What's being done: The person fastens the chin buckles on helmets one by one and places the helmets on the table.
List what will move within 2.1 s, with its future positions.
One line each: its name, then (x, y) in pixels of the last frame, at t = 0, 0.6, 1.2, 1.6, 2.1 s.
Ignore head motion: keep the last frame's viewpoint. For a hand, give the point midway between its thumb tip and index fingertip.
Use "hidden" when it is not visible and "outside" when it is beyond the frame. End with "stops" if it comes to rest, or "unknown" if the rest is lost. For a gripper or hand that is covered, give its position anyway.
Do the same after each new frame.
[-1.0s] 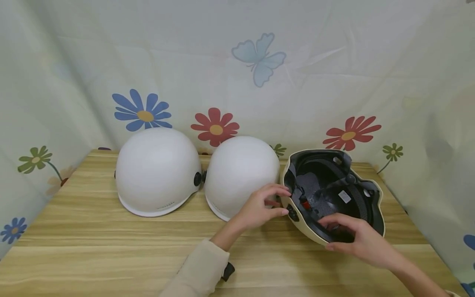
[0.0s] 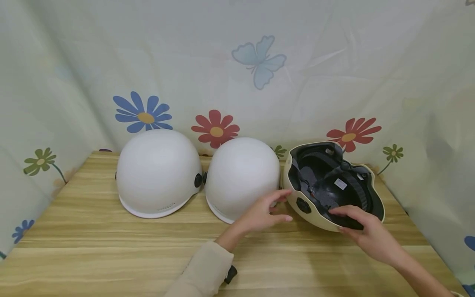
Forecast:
right hand: (325, 220) (333, 200) (347, 182) (348, 184) unknown

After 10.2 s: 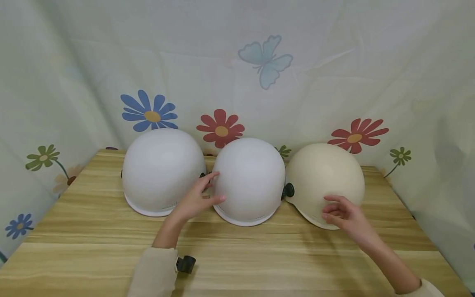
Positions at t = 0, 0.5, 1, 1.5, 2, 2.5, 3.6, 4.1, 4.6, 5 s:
white helmet with red buckle: (248, 181) (248, 181) (248, 181) (248, 181) (248, 181) (248, 181) (250, 176) (250, 172) (253, 172) (254, 171)
left hand: (218, 183) (217, 183) (218, 184) (217, 183) (213, 187) (211, 189) (213, 182) (213, 174) (214, 172) (217, 174)
right hand: (316, 205) (292, 206) (280, 200) (279, 197) (278, 195) (278, 191) (278, 193) (277, 196) (284, 180) (284, 180)

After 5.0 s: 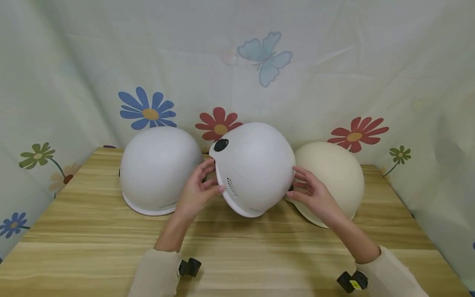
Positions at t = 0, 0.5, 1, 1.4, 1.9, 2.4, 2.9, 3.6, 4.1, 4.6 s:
white helmet with red buckle: (254, 169) (257, 168) (258, 171) (262, 171) (265, 171) (254, 172) (257, 178) (258, 176) (257, 179) (256, 181)
left hand: (216, 172) (224, 175) (229, 174) (233, 173) (241, 173) (255, 197) (258, 220) (237, 187) (211, 163) (210, 168)

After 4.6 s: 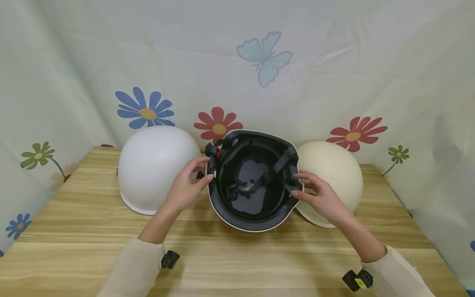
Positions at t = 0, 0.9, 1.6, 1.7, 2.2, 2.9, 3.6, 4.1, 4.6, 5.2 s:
white helmet with red buckle: (253, 180) (249, 184) (249, 184) (249, 185) (248, 186) stops
left hand: (208, 167) (196, 171) (199, 158) (202, 159) (203, 166) (200, 170) (204, 173) (206, 182) stops

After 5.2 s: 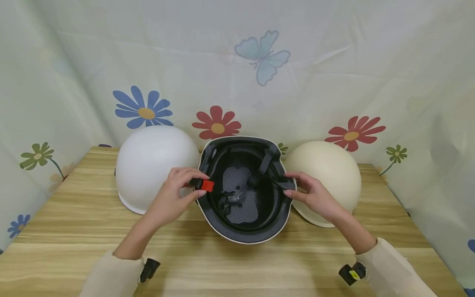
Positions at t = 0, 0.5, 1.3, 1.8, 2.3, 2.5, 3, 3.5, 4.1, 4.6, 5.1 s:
white helmet with red buckle: (245, 189) (246, 187) (248, 185) (249, 184) (249, 183) (250, 182) (252, 184) (252, 185) (252, 184) (251, 182) (248, 179)
left hand: (202, 185) (203, 181) (207, 181) (208, 182) (208, 185) (211, 185) (213, 188) (212, 188) (209, 187) stops
right hand: (279, 183) (280, 180) (266, 180) (256, 189) (245, 192) (243, 194) (237, 196) (237, 201) (243, 201) (247, 198) (255, 192)

